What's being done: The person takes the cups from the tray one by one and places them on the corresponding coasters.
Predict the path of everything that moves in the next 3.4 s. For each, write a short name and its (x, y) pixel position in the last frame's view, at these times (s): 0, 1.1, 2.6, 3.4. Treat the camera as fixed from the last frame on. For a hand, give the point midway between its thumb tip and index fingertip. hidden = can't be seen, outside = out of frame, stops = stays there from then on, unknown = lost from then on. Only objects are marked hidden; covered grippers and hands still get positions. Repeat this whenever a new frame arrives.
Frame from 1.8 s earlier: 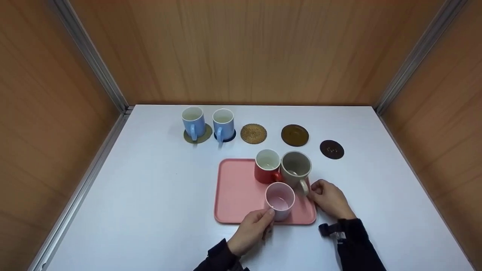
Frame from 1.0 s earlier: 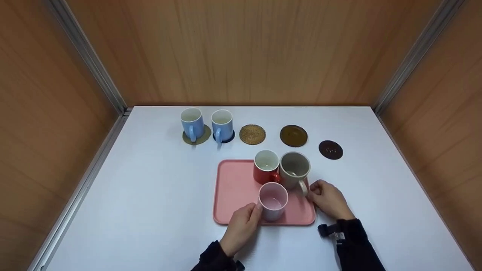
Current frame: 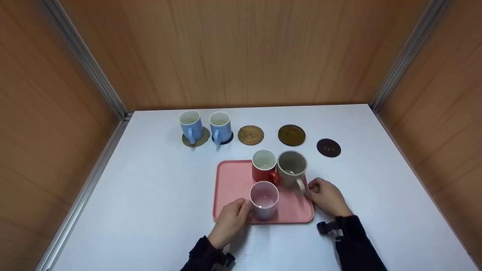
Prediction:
pink mug: (264, 199) (231, 161) (249, 124) (249, 125)
left hand: (246, 207) (218, 174) (245, 131) (236, 135)

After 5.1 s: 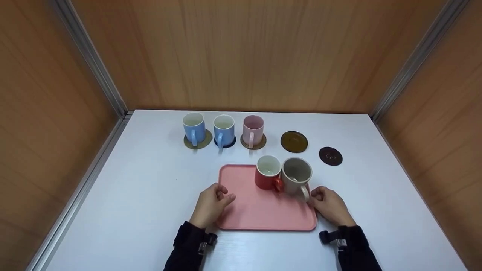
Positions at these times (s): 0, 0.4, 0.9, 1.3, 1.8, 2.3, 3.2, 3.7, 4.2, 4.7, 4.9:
left hand: (227, 195) (221, 195) (218, 191) (217, 191) stops

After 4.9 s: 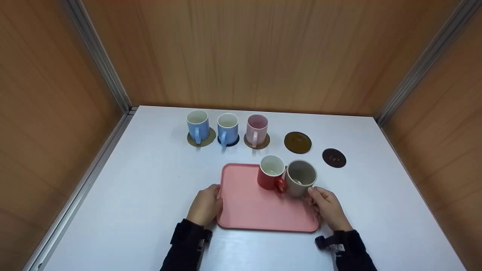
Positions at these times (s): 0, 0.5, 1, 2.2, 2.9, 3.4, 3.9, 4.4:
large gray-beige mug: (300, 178) (301, 179) (301, 180) (309, 135) (301, 130) stops
right hand: (306, 195) (304, 196) (306, 200) (311, 148) (302, 142) (301, 152) (281, 187) (277, 190)

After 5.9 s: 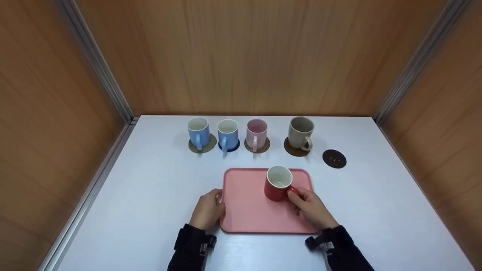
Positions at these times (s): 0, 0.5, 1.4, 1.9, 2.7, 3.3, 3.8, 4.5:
red mug with white interior: (278, 183) (280, 184) (283, 183) (289, 175) (315, 164) (336, 162) (337, 162) (349, 152)
right hand: (287, 198) (289, 195) (292, 193) (299, 190) (318, 182) (335, 178) (335, 176) (346, 166)

